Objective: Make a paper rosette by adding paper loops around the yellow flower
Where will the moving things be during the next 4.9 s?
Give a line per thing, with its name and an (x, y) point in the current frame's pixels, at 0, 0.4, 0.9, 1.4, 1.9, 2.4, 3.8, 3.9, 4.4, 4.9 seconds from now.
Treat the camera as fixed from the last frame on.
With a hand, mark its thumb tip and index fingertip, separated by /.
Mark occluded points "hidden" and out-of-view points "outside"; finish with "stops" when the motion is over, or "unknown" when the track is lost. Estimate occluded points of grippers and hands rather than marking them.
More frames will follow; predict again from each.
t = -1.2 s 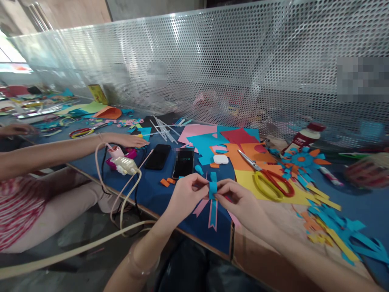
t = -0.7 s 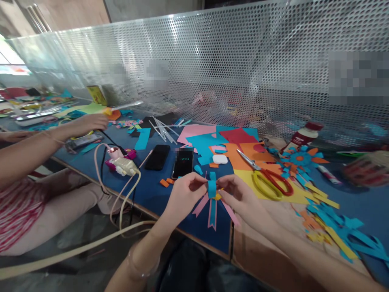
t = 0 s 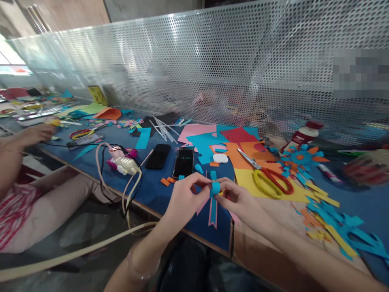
right hand: (215, 194)/(216, 196) (215, 194)/(217, 196) (214, 197)/(215, 198) (215, 194)/(216, 196) (216, 196)/(217, 198) (215, 199)/(219, 197) (215, 202)/(220, 201) stops

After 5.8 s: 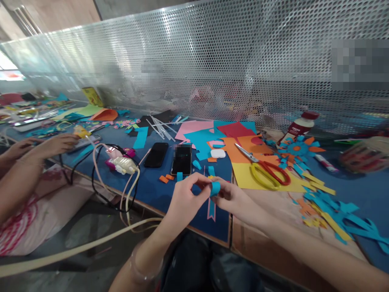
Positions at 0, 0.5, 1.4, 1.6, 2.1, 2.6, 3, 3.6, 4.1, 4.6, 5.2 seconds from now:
blue paper loop: (215, 188) (210, 186) (186, 182) (187, 183) (193, 183) stops
blue paper loop: (196, 165) (196, 165) (196, 165) (196, 165) (196, 165) (196, 165) (196, 165) (196, 165) (196, 165) (198, 165) (219, 165)
left hand: (209, 186)/(213, 184) (205, 183)/(208, 183) (176, 182)/(179, 180) (179, 185)/(182, 182) (185, 194)/(189, 191) (196, 198)/(198, 193) (209, 199)/(211, 191) (218, 202)/(217, 190) (218, 200)/(218, 189) (218, 201)/(217, 186) (219, 204)/(219, 187)
right hand: (214, 199)/(213, 197) (214, 186)/(215, 186) (206, 171)/(209, 172) (198, 170)/(200, 170) (203, 167)/(203, 169) (209, 168)/(214, 170) (209, 164)/(212, 167) (207, 165)/(209, 169) (206, 168)/(210, 171) (194, 161)/(198, 163) (217, 163)/(223, 166)

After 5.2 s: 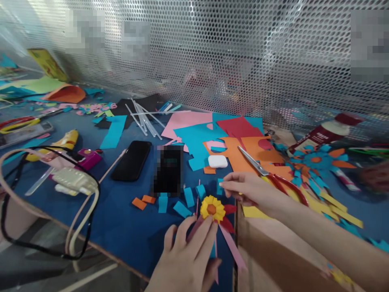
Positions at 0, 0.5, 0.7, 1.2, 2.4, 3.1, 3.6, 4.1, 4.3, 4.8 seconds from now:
blue paper loop: (221, 186) (223, 192) (225, 193) (225, 198) stops
left hand: (219, 255)/(219, 224) (220, 253)/(219, 225) (220, 256)/(219, 225) (218, 253)/(219, 226) (215, 255)/(221, 232) (216, 257)/(222, 230) (213, 257)/(217, 239) (216, 259)/(220, 242) stops
right hand: (218, 184)/(225, 186) (229, 190)/(237, 197) (234, 192)/(241, 200) (232, 200)/(244, 210) (229, 198)/(221, 199) (227, 190)/(213, 184) (215, 217)/(214, 201) (226, 220)/(223, 218) (226, 217)/(223, 216) (234, 212)/(222, 210)

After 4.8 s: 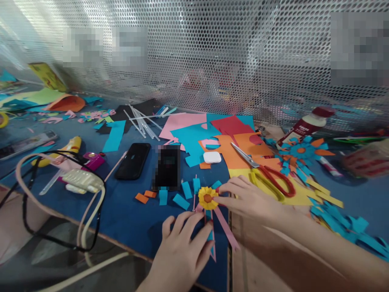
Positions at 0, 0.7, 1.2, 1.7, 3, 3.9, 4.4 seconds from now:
blue paper loop: (187, 190) (187, 190) (187, 190) (187, 190) hidden (228, 209) (228, 209)
left hand: (211, 239)/(213, 225) (220, 225)/(218, 204) (221, 225)/(218, 204) (223, 226)/(216, 202) (216, 221)/(214, 200) (214, 219)/(219, 210) (213, 221)/(220, 208)
right hand: (226, 199)/(216, 198) (218, 183)/(209, 182) (218, 182)/(207, 181) (205, 174)/(189, 178) unknown

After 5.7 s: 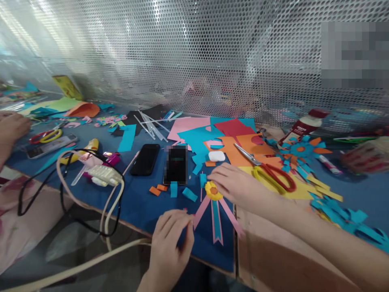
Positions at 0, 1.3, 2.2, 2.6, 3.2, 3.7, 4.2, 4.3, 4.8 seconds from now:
thin pink paper strip: hidden (171, 145) (175, 181) (178, 208) (191, 204) (202, 202) (226, 226) stops
thin pink paper strip: hidden (168, 148) (167, 177) hidden hidden hidden (203, 212) stops
left hand: (187, 223)/(198, 220) (206, 209)/(205, 198) (163, 208)/(152, 191) (177, 209)/(179, 211) (176, 205)/(184, 202) (192, 212)/(198, 207) (215, 225)/(222, 235) (220, 231)/(225, 236) (223, 232)/(218, 230)
right hand: (213, 180)/(207, 180) (175, 146)/(172, 143) (186, 170)/(186, 172) (193, 199)/(192, 202) (198, 194)/(195, 194) (211, 204)/(214, 207) (234, 230)/(235, 236) (233, 229)/(233, 233) (238, 237)/(235, 232)

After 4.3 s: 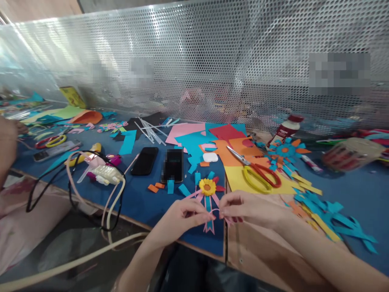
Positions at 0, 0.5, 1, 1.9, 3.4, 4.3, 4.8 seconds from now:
left hand: (210, 215)/(214, 220) (212, 216)/(209, 215) (212, 218)/(208, 217) (205, 205)/(204, 206) (207, 204)/(206, 206) stops
right hand: (221, 212)/(221, 218) (223, 215)/(222, 215) (220, 221)/(219, 223) (213, 206)/(214, 209) (215, 202)/(213, 206) (215, 204)/(214, 207) (214, 206)/(214, 206)

